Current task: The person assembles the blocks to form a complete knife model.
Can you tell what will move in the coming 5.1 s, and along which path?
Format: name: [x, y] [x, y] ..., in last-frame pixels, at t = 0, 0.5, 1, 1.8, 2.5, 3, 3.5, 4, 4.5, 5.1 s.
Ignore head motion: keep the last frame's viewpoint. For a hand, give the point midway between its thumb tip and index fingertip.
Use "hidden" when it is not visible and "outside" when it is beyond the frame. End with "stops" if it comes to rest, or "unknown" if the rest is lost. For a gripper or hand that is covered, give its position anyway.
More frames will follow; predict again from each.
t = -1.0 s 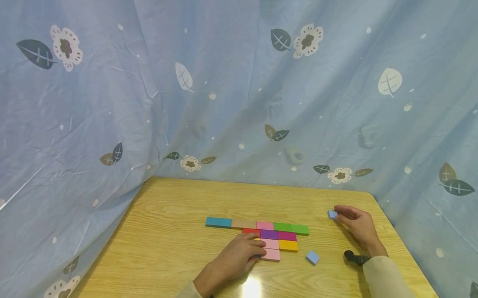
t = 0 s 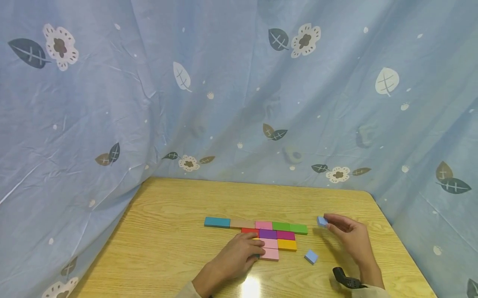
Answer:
small light blue block: [323, 222] [308, 230] [301, 236] stops
small light blue block: [311, 257] [311, 257] [311, 257] [311, 257] [311, 257] [310, 258] [315, 265] [314, 261] [296, 252] [285, 252]
right hand: [329, 221] [313, 231] [305, 234] [302, 237] [302, 234] [309, 251] [318, 263] [316, 259] [300, 251] [287, 254]

